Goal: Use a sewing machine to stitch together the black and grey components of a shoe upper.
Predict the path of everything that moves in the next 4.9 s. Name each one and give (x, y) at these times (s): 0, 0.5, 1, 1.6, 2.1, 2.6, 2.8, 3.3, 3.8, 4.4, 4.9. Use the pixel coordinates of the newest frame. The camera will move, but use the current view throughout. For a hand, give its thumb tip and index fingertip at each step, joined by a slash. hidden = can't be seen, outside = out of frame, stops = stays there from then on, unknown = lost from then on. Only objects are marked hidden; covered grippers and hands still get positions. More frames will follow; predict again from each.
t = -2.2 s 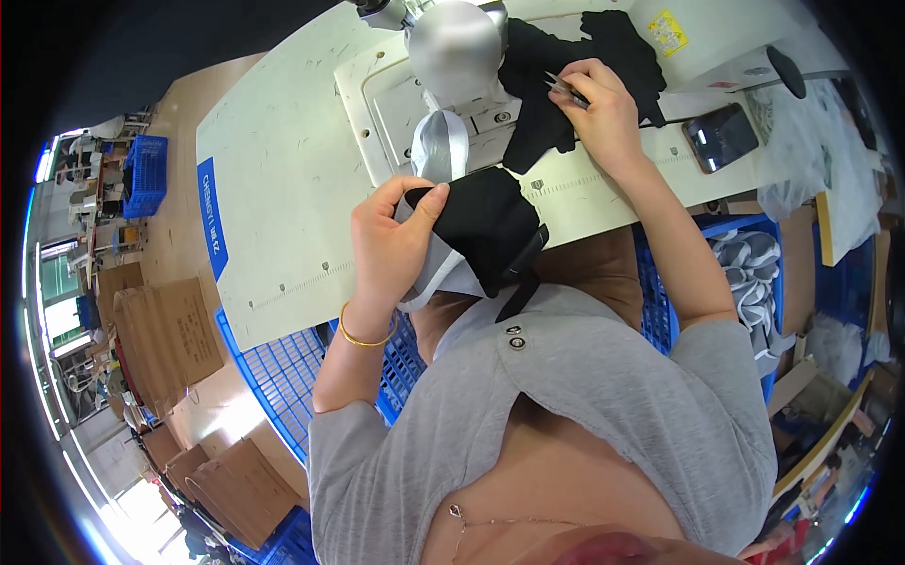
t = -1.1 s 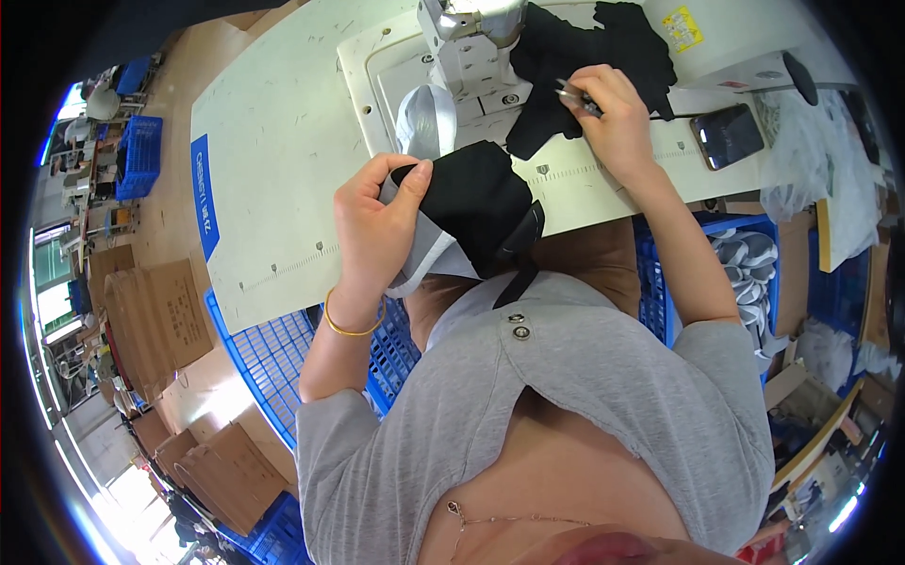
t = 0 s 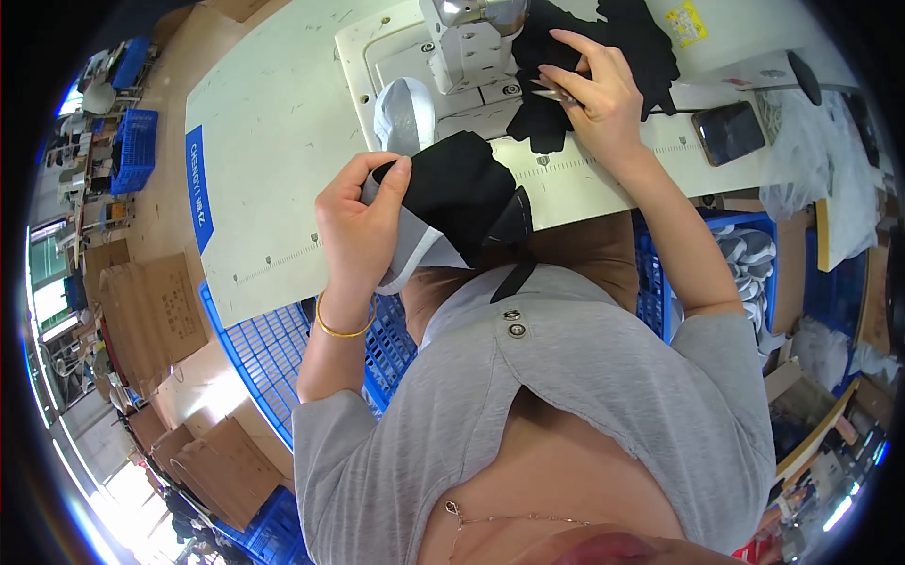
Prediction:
grey and black shoe upper: (428, 201) (436, 198) (432, 200) (439, 220) (439, 219) (440, 208) (440, 211) (415, 182) (355, 81) (371, 66) (357, 44)
black fabric piece: (543, 116) (547, 110) (542, 108) (478, 202) (479, 202) (471, 188) (471, 190) (454, 172) (420, 63) (428, 50) (414, 38)
metal thread snips: (560, 95) (577, 79) (590, 65) (501, 126) (500, 123) (543, 115) (539, 114) (536, 111) (531, 48) (536, 47) (521, 47)
left hand: (403, 163)/(401, 164) (408, 161)/(408, 161) (406, 158)/(405, 162) (404, 159)/(423, 162) (433, 166)/(427, 162) (424, 168)/(418, 163) (426, 171)/(419, 165) (406, 147)/(402, 137) outside outside (174, 18)/(178, 8)
right hand: (554, 83)/(550, 73) (552, 70)/(560, 63) (550, 81)/(549, 78) (470, 160)/(477, 149) (468, 155)/(477, 146) (496, 134)/(498, 137) (493, 133)/(501, 138) (491, 124)/(493, 121) (471, 60)/(461, 70) (476, 49)/(463, 56) (466, 50)/(453, 64)

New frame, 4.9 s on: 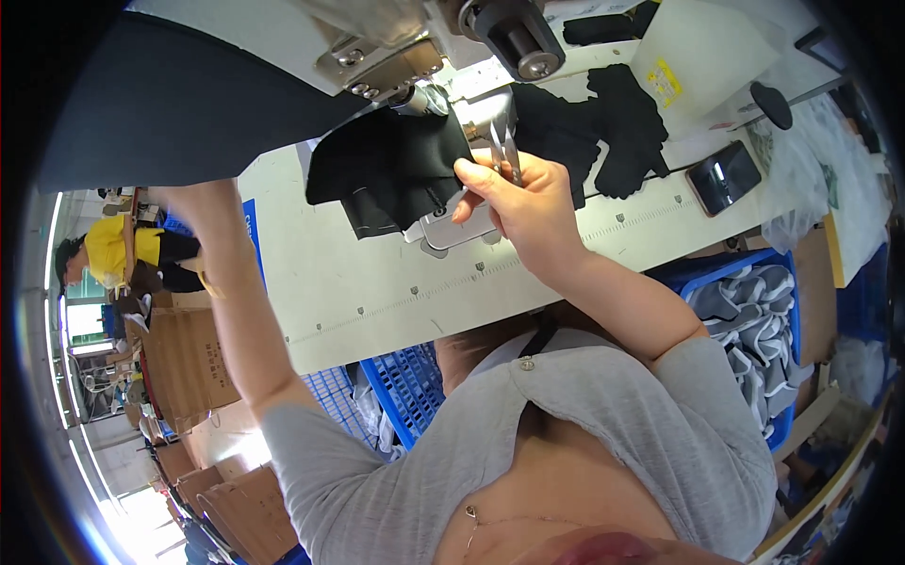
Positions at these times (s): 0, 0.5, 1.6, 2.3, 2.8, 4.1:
grey and black shoe upper: (379, 167) (354, 154) (335, 136) (380, 141) (443, 283) (480, 294)
black fabric piece: (421, 158) (412, 139) hidden (400, 132) (438, 250) hidden
metal thread snips: (506, 155) (517, 178) (489, 161) (459, 199) (467, 205) (524, 279)
left hand: (226, 128)/(227, 117) (450, 197)/(452, 172) (414, 155)/(430, 122) (337, 84)/(329, 79) (398, 257)/(379, 254) (417, 245)/(440, 263)
right hand: (463, 166)/(455, 177) (479, 202)/(454, 167) (454, 188)/(427, 132) (440, 208)/(407, 180) (427, 218)/(425, 179) (499, 273)/(463, 282)

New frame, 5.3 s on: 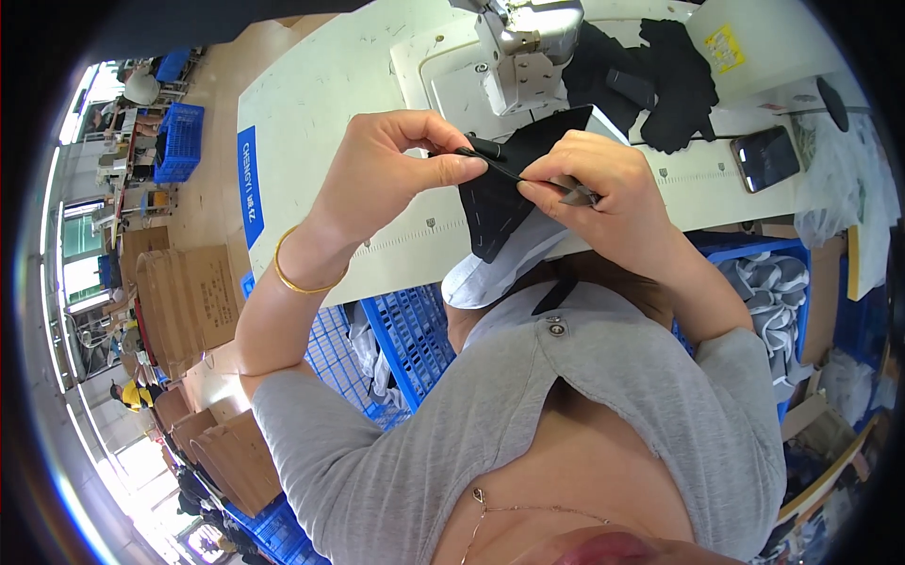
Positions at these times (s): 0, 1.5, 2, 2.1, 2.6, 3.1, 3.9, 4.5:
grey and black shoe upper: (512, 215) (533, 151) (528, 155) (531, 154) (531, 137) stops
metal thread snips: (573, 191) (591, 78) (611, 101) (615, 99) (602, 61) (597, 63) (594, 57) (594, 64)
left hand: (469, 173)/(463, 164) (480, 105)/(510, 50) (501, 130)/(516, 92) (501, 128)/(516, 89) (486, 103)/(504, 63) (490, 50)/(512, 32) (484, 60)/(494, 28) (492, 53)/(505, 33)
right hand: (535, 200)/(537, 178) (536, 71)/(547, 89) (555, 95)/(545, 95) (557, 96)/(547, 95) (544, 65)/(538, 71) stops

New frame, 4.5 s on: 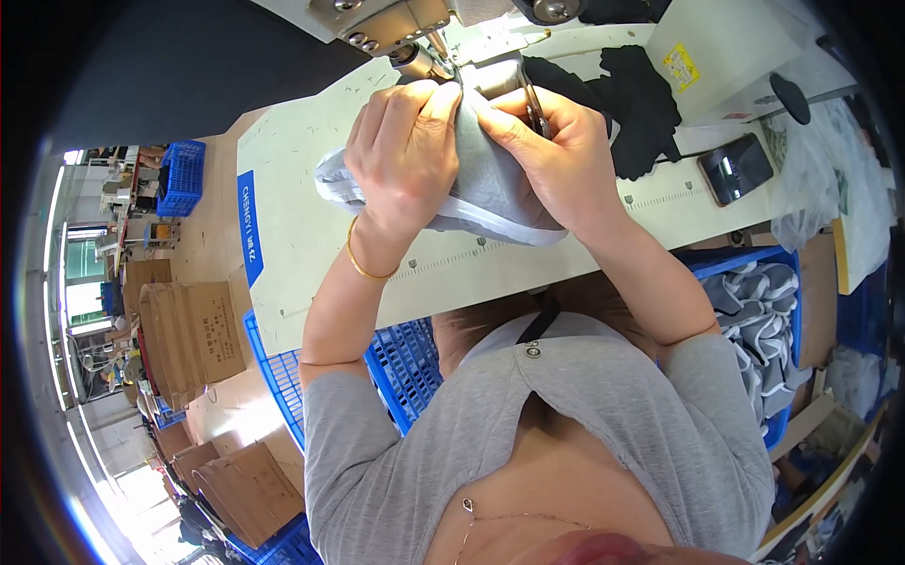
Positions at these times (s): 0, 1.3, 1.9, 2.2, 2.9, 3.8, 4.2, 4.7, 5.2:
grey and black shoe upper: (481, 181) (455, 163) (438, 260) (474, 299) (473, 287) (469, 288) (470, 284) (484, 260) (483, 267)
metal thread snips: (534, 107) (544, 111) (528, 247) (557, 208) (566, 209) (543, 227) (537, 235) (561, 236) (562, 241)
left hand: (446, 108)/(452, 90) (419, 162)/(416, 140) (426, 222)/(406, 203) (508, 274)/(496, 274) (470, 237)/(473, 226) (488, 246)/(492, 237) (484, 245)/(490, 236) (478, 224)/(480, 200) (480, 241)/(478, 235)
right hand: (484, 117)/(488, 123) (499, 121)/(497, 119) (512, 256)/(507, 245) (526, 209)/(523, 231) (532, 234)/(510, 221) (510, 240)/(516, 227) (513, 247)/(513, 231) (542, 237)/(535, 224) (540, 244)/(530, 227)

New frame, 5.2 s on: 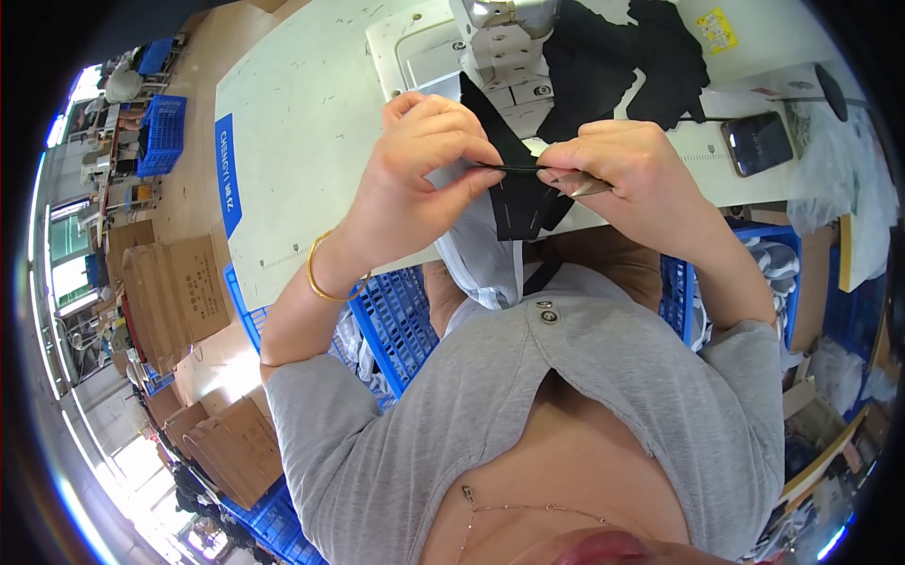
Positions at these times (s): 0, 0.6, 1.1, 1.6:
grey and black shoe upper: (495, 209) (376, 130) (373, 69) (359, 47)
metal thread snips: (587, 186) (572, 68) (602, 34) (576, 38)
left hand: (492, 180)/(492, 172) (433, 39)/(440, 25) outside outside
right hand: (561, 188)/(552, 167) (497, 88)/(497, 98) (518, 29)/(515, 48) (495, 37)/(488, 44)

